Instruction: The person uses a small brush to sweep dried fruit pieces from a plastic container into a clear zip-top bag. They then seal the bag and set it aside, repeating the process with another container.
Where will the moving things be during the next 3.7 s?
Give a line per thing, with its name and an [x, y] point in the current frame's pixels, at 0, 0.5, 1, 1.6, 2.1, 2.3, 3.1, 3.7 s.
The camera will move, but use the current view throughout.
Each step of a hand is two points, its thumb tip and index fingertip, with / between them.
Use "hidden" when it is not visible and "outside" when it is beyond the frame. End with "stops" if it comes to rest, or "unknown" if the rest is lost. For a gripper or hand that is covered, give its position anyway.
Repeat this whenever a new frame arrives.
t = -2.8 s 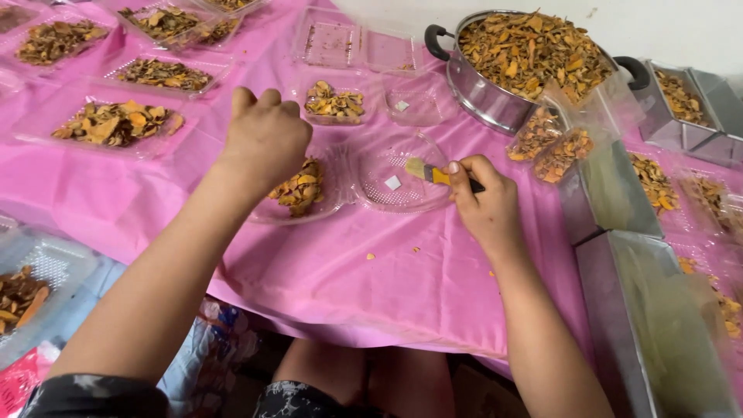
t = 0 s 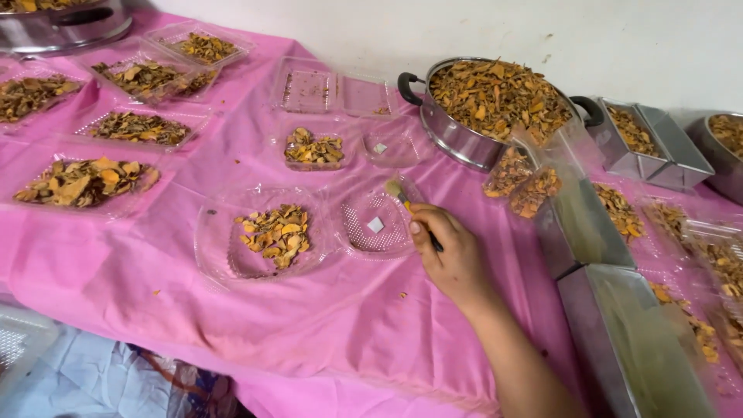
small brush with yellow handle: [412, 211] [412, 208] [402, 215] [444, 217] [453, 219] [455, 217] [460, 219] [464, 217]
round clear plastic clamshell container: [316, 225] [316, 225] [316, 225] [352, 214] [373, 215] stops
bunch of dried orange fruit pieces: [276, 235] [276, 235] [276, 235] [315, 223] [338, 223] stops
right hand: [415, 223]/[411, 219] [412, 230]/[411, 223] [395, 242]/[400, 225] [448, 241]/[439, 226] [455, 244]/[450, 219] [462, 237]/[461, 214] [467, 210]/[463, 198] [451, 214]/[448, 210]

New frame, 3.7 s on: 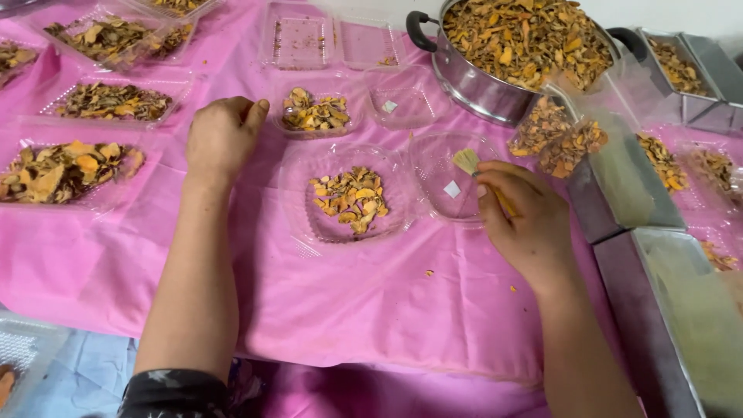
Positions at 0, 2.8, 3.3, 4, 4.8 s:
small brush with yellow handle: [493, 186] [475, 185] stops
clear zip-top bag: hidden hidden [665, 134] [290, 84] [255, 138]
left hand: [265, 105]/[256, 115] [317, 130]/[314, 123] [315, 131]/[313, 130] [252, 89]/[301, 50] [175, 98]/[337, 102]
right hand: [482, 185]/[478, 180] outside [730, 145]/[719, 150] [290, 189]/[290, 184] [321, 79]/[318, 40]

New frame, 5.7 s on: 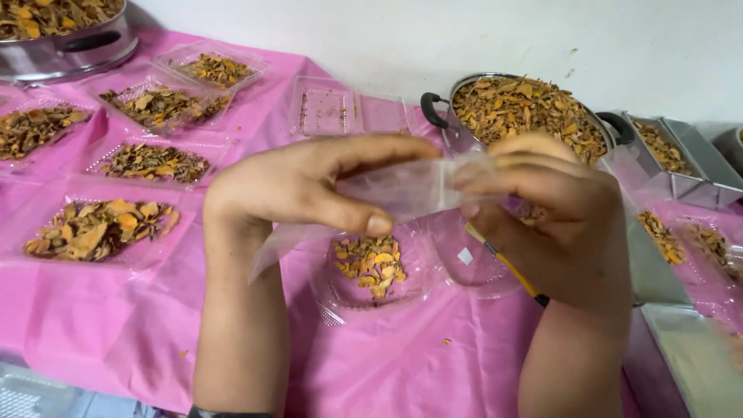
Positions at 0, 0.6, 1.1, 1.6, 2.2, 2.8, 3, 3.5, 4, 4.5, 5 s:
clear zip-top bag: [377, 200] [459, 167] [430, 238] [426, 241] [370, 130] [320, 219] [324, 221] [335, 221] [334, 218] [337, 222] [303, 238]
bunch of dried orange fruit pieces: [369, 262] [369, 262] [369, 262] [369, 262] [369, 262] [369, 262] [347, 266] [364, 214] [358, 226] [346, 237] [317, 254]
left hand: [385, 230]/[430, 152] [429, 206]/[466, 136] [476, 257]/[472, 229] [478, 168]/[464, 189] [419, 143]/[378, 91] [350, 256]/[318, 193] [349, 262]/[318, 196] [357, 257]/[327, 195] [355, 249]/[328, 193] [362, 257]/[337, 192] [324, 237]/[327, 181]
right hand: [462, 212]/[458, 191] [483, 192]/[472, 177] [479, 235]/[451, 228] [514, 175]/[494, 199] [511, 146]/[507, 134] [362, 281]/[357, 252] [361, 268]/[363, 238] [370, 217]/[360, 186] [374, 226]/[349, 193] [362, 220]/[341, 207] [390, 189]/[376, 173]

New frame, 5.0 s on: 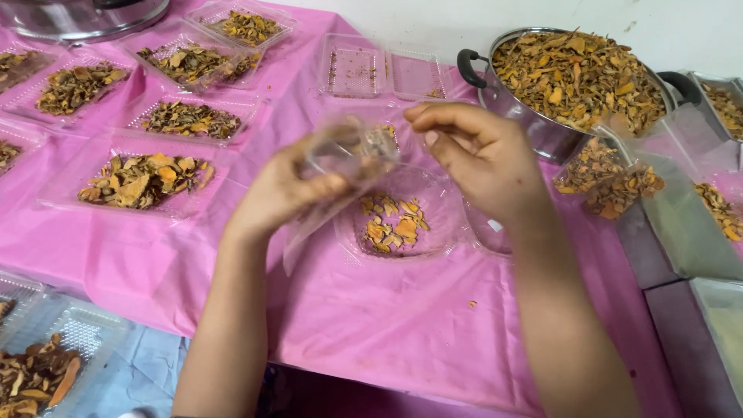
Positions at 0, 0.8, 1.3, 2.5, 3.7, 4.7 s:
clear zip-top bag: [334, 192] [329, 212] [332, 213] [367, 169] [357, 209] [334, 201]
bunch of dried orange fruit pieces: [342, 207] [303, 232] [301, 235] hidden hidden [299, 228]
left hand: [357, 190]/[360, 135] [350, 163]/[350, 176] [357, 160]/[355, 180] [395, 204]/[373, 143] [360, 233]/[379, 177] [352, 170]/[345, 182]
right hand: [427, 142]/[413, 124] [383, 226]/[379, 195] [409, 235]/[389, 223] [391, 166]/[391, 124] [401, 167]/[384, 126] [364, 211]/[363, 203]

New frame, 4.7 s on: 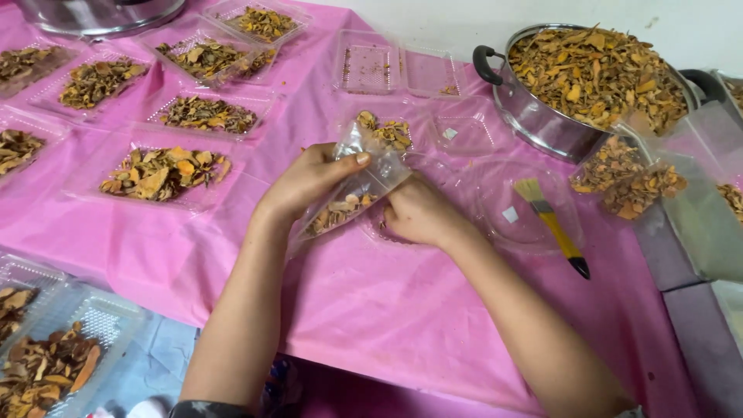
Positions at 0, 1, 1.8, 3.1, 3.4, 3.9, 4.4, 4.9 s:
clear zip-top bag: [352, 195] [353, 198] [352, 199] [353, 196] [355, 196] [355, 204] [368, 209] [368, 210]
bunch of dried orange fruit pieces: [339, 212] [339, 218] [336, 220] [339, 218] [339, 218] [341, 222] [352, 224] [352, 225]
left hand: [371, 164]/[363, 177] [367, 167]/[361, 181] [367, 168]/[359, 183] [370, 168]/[361, 187] [373, 169]/[361, 186] [381, 174]/[367, 191] [394, 192]/[382, 203] [396, 195]/[380, 208]
right hand: [380, 206]/[379, 198] [419, 190]/[411, 181] [407, 219]/[400, 226] [443, 249]/[433, 232] [449, 235]/[447, 234] [411, 172]/[391, 157] [449, 208]/[446, 198] [450, 218]/[455, 215]

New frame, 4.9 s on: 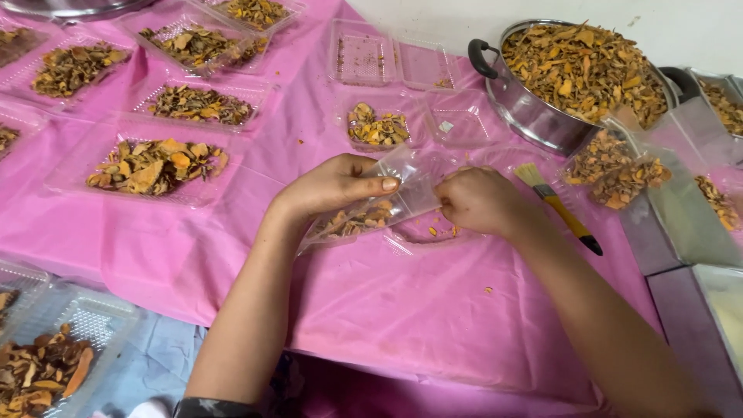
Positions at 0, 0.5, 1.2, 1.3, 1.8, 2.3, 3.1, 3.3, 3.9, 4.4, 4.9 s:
left hand: [399, 188]/[381, 201] [396, 187]/[379, 200] [396, 191]/[389, 200] [396, 192]/[388, 200] [392, 185]/[391, 191] [393, 185]/[386, 194] [391, 183]/[397, 182] [391, 183]/[397, 183] [388, 185]/[394, 184] stops
right hand: [445, 210]/[449, 207] [422, 242]/[437, 234] [446, 235]/[457, 224] [448, 235]/[456, 225] [445, 181]/[434, 168] [426, 239]/[444, 225] [449, 186]/[436, 177] [434, 177]/[419, 164] [437, 225]/[455, 222] [441, 245]/[447, 233] [433, 241]/[452, 229]

